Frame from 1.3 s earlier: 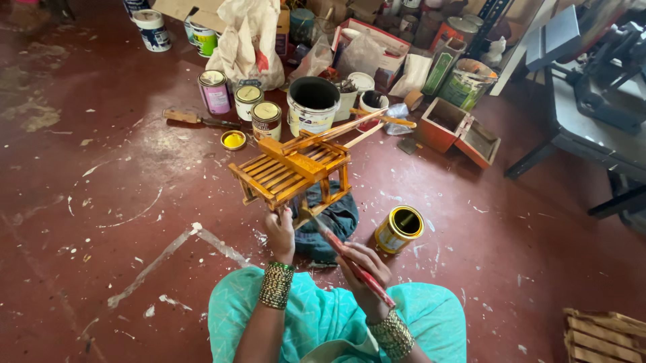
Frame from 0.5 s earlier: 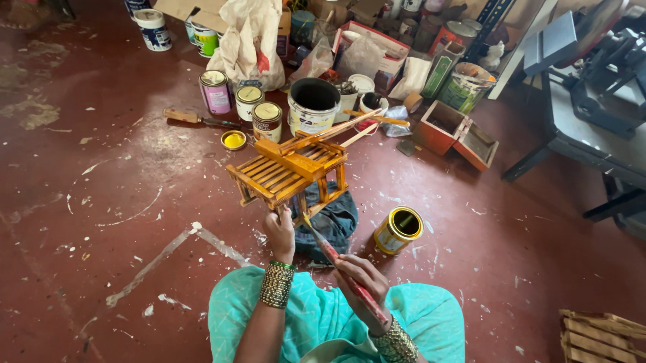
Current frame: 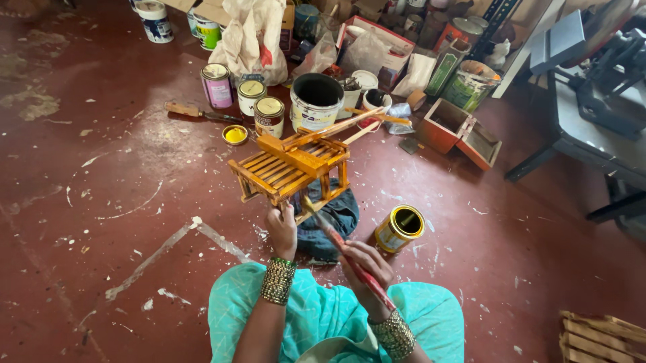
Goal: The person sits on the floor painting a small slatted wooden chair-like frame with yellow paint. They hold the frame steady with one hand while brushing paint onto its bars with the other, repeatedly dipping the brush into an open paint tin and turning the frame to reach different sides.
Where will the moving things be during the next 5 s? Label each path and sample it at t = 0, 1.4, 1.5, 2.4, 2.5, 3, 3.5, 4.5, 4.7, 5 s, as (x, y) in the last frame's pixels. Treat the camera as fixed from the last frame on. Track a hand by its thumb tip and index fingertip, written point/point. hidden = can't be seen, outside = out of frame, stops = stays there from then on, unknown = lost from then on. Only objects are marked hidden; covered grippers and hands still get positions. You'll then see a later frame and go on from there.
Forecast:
red-handled paintbrush: (348, 254) (344, 264) (348, 260) (359, 252) (363, 246) (374, 238) (371, 237) (366, 246) (368, 245) (374, 247)
left hand: (289, 205)/(287, 217) (290, 206)/(291, 218) (290, 205)/(290, 219) (289, 205)/(287, 218) (290, 206)/(287, 219) (290, 207)/(289, 221) (291, 205)/(289, 202) (291, 208)/(292, 218) stops
right hand: (341, 256)/(347, 248) (336, 265)/(339, 256) (340, 263)/(345, 253) (352, 251)/(357, 242) (355, 242)/(360, 235) (367, 239)/(372, 231) (367, 239)/(373, 230) (361, 246)/(367, 238) (364, 245)/(370, 238) (367, 245)/(376, 239)

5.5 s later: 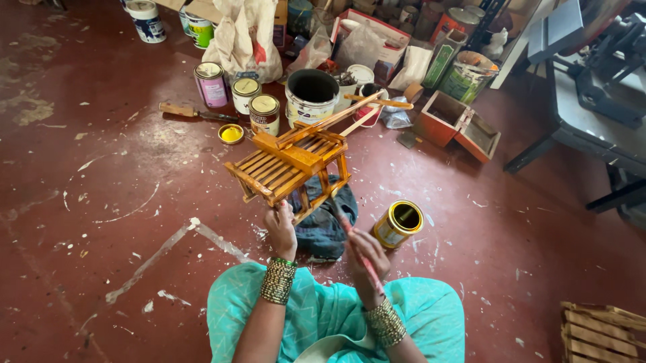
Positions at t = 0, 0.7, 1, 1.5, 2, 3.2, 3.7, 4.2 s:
varnished slatted wooden frame: (288, 165) (287, 165) (292, 165) (286, 168) (291, 162) (273, 169) (276, 166) (276, 164)
red-handled paintbrush: (356, 247) (368, 237) (396, 218) (352, 256) (409, 224) (427, 205) (433, 214) (455, 211)
left hand: (282, 200)/(290, 213) (278, 200)/(283, 211) (277, 201)/(282, 207) (273, 201)/(279, 206) (281, 204)/(288, 211) (265, 205)/(269, 209) (264, 205)/(269, 212) (254, 205)/(260, 207)
right hand: (347, 241)/(353, 233) (365, 238)/(367, 231) (394, 222)/(395, 215) (340, 263)/(344, 255) (397, 224)/(402, 217) (407, 220)/(414, 217) (420, 223)/(425, 223) (462, 227)/(472, 224)

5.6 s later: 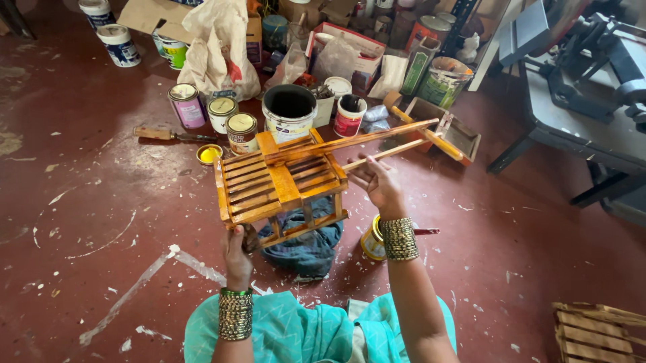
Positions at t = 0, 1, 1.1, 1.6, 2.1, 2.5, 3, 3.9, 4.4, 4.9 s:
varnished slatted wooden frame: (282, 182) (285, 179) (282, 179) (259, 176) (253, 172) (255, 168) (258, 159) (191, 170) (202, 173) (214, 178)
dark blue rag: (303, 238) (303, 238) (303, 238) (303, 238) (303, 238) (303, 238) (303, 238) (303, 238) (304, 230) (323, 223)
left hand: (238, 227)/(247, 229) (237, 219)/(248, 223) (231, 216)/(243, 220) (199, 211)/(213, 212) (189, 196)/(210, 199) (192, 192)/(210, 196) (201, 189)/(215, 194) (218, 200)/(202, 197) (223, 205)/(209, 202) (239, 205)/(224, 203)
right hand: (372, 159)/(362, 157) (373, 151)/(364, 155) (375, 153)/(367, 155) (367, 168)/(351, 154) (370, 164)/(357, 178) (371, 164)/(349, 172) (370, 147)/(358, 149) (395, 198)/(384, 196) (283, 287)/(273, 273) (319, 258)/(314, 238)

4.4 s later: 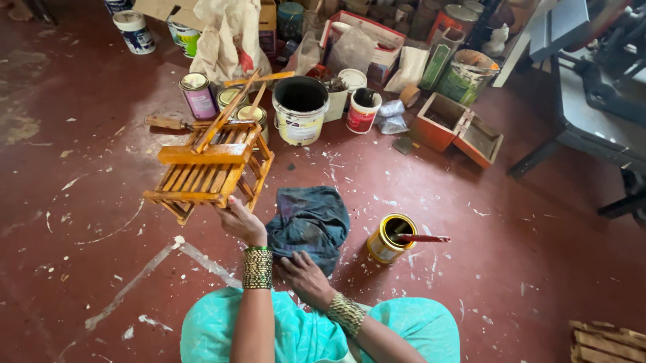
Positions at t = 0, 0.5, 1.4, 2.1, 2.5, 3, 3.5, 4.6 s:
varnished slatted wooden frame: (210, 164) (223, 169) (227, 173) (242, 182) (248, 189) (254, 190) stops
dark blue rag: (309, 228) (329, 221) (339, 221) (339, 221) (340, 221) (340, 221) (336, 221) (356, 205)
left hand: (229, 198)/(216, 193) (245, 198)/(232, 195) (253, 204)/(242, 199) (264, 207)/(267, 210) (268, 215)/(272, 215) (272, 218)/(260, 212) (280, 214)/(267, 216) (284, 216)/(271, 219)
right hand: (287, 282)/(277, 267) (325, 254)/(321, 234) (330, 254)/(330, 233) (331, 254)/(330, 233) (334, 255)/(332, 235) (333, 255)/(332, 235) (329, 252)/(327, 234) (325, 227)/(327, 208)

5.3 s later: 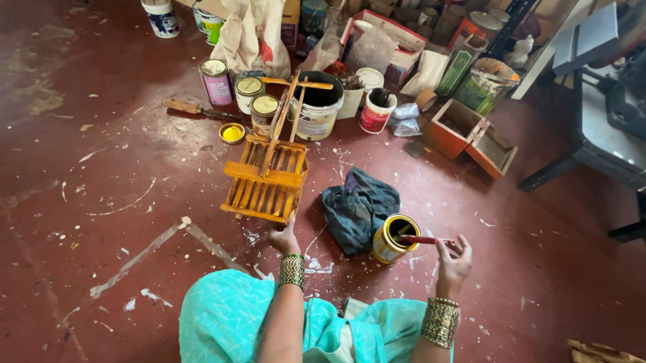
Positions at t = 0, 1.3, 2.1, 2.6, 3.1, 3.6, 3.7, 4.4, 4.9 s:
red-handled paintbrush: (424, 240) (427, 245) (437, 245) (445, 247) (442, 252) (444, 253) (440, 251) (442, 252) (449, 256)
right hand: (438, 240)/(459, 235) (425, 241)/(432, 241) (434, 245)/(438, 238) (447, 247)/(451, 242) (448, 246)/(444, 248) (458, 250)/(456, 252) (450, 248)/(448, 246) (459, 252)/(449, 252) (470, 259)/(457, 259)

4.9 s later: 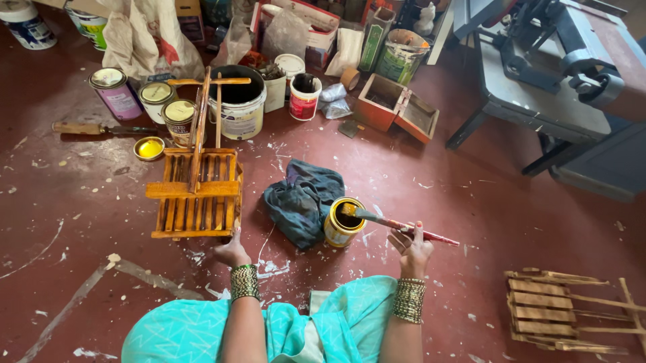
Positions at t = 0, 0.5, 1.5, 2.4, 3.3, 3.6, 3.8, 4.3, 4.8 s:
red-handled paintbrush: (401, 226) (394, 226) (394, 225) (295, 189) (282, 190) (290, 205) (277, 206) (274, 207) (295, 219)
right hand: (420, 224)/(409, 227) (394, 226)/(395, 224) (389, 224)/(392, 218) (292, 190)/(296, 180) (275, 191)/(278, 183) (286, 207)/(290, 199) (273, 208)/(277, 200) (270, 208)/(273, 201) (295, 217)/(298, 212)

